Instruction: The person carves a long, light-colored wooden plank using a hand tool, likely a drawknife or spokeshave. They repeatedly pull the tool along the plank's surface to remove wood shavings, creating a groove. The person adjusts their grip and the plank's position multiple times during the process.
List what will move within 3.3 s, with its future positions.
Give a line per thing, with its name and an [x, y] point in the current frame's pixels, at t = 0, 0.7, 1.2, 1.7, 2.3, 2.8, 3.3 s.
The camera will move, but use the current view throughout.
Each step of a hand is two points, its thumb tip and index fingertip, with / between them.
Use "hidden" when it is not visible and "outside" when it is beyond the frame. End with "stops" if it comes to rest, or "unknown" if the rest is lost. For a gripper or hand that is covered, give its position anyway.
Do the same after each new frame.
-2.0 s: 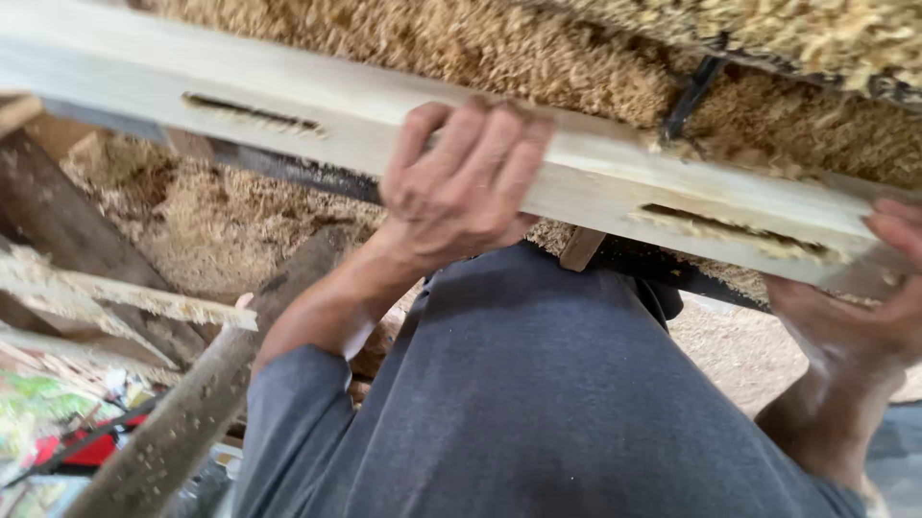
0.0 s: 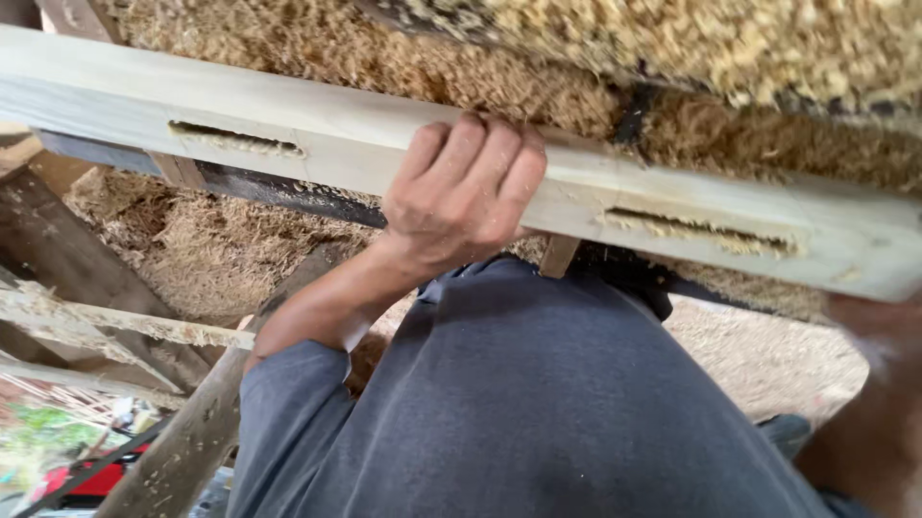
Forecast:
long light-colored wooden plank with slots: [403, 155] [280, 142] [318, 142] [368, 148] [306, 94] [295, 108] hidden
left hand: [535, 143]/[519, 130] [408, 171]/[367, 98] [440, 127]/[414, 104] [466, 143]/[457, 107] [482, 240]/[402, 115] [478, 379]/[346, 266] outside
right hand: [791, 256]/[887, 210] [654, 251]/[770, 204] [721, 231]/[823, 194] [719, 225]/[825, 168] [711, 271]/[778, 235] [589, 359]/[636, 321] [179, 436]/[113, 410]

